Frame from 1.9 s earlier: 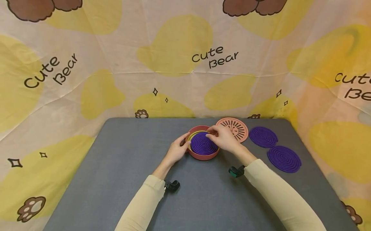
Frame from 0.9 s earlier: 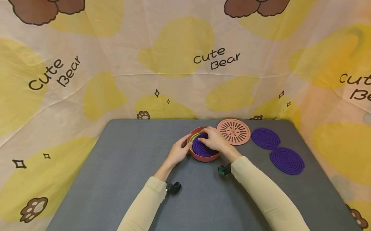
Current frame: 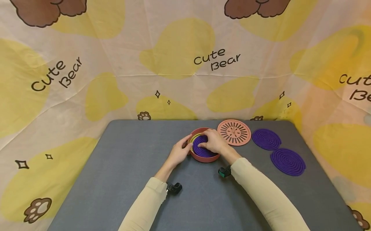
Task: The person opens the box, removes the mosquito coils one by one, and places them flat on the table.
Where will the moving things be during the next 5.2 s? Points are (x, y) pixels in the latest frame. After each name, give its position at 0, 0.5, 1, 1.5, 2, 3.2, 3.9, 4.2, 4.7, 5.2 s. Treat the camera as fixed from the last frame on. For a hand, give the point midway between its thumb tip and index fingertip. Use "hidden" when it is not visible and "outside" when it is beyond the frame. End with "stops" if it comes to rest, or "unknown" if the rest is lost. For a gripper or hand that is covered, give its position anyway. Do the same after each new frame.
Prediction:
purple mosquito coil: (206, 146) (206, 145) (206, 145) (207, 145) (207, 143) (233, 145) (248, 153) (252, 156) (254, 157) (254, 158)
right hand: (197, 140) (197, 140) (200, 137) (203, 136) (207, 133) (236, 135) (251, 143) (255, 146) (256, 148) (256, 150)

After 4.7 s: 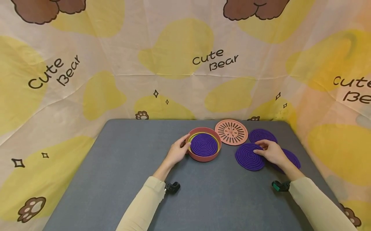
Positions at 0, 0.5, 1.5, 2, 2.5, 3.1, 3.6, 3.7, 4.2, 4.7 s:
left hand: (188, 138) (188, 139) (188, 138) (188, 138) (188, 139) (188, 137) (196, 134) (198, 134) (206, 135) (207, 139)
right hand: (253, 148) (253, 149) (242, 142) (228, 143) (218, 141) (215, 141) stops

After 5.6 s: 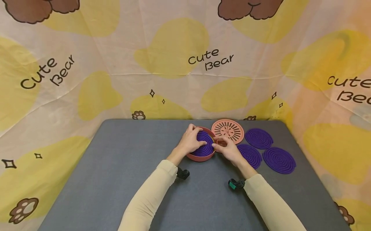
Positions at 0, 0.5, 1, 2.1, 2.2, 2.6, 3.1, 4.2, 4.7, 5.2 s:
purple mosquito coil: (201, 144) (200, 143) (197, 140) (164, 134) (159, 135) (146, 134) (149, 135) (151, 137) stops
left hand: (203, 136) (200, 134) (196, 129) (160, 124) (155, 124) (141, 124) (141, 127) (144, 130) (154, 125) (170, 123)

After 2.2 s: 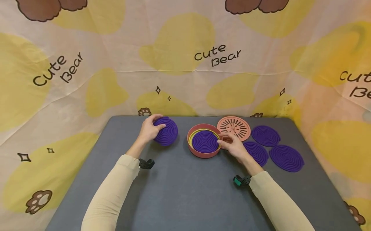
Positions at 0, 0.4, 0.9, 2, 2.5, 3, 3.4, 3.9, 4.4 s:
purple mosquito coil: (165, 131) (152, 130) (155, 132) (157, 134) stops
left hand: (161, 120) (147, 120) (148, 123) (150, 127) (160, 122) (176, 120) (190, 123) (200, 127) (205, 129)

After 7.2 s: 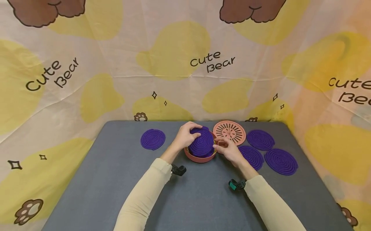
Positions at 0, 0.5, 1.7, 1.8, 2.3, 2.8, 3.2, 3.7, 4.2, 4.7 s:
purple mosquito coil: (200, 141) (191, 136) (145, 142) (140, 143) (129, 150) (126, 152) stops
left hand: (199, 131) (189, 126) (139, 132) (134, 133) (121, 142) (117, 146) (119, 145) (127, 140) (151, 134) (174, 131)

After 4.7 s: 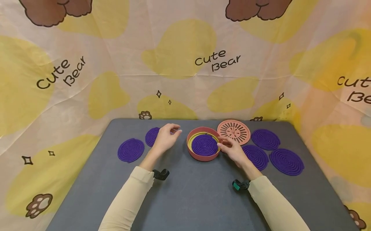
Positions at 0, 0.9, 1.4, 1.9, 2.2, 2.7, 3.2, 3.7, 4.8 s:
left hand: (179, 129) (204, 134) (205, 136) (206, 139) stops

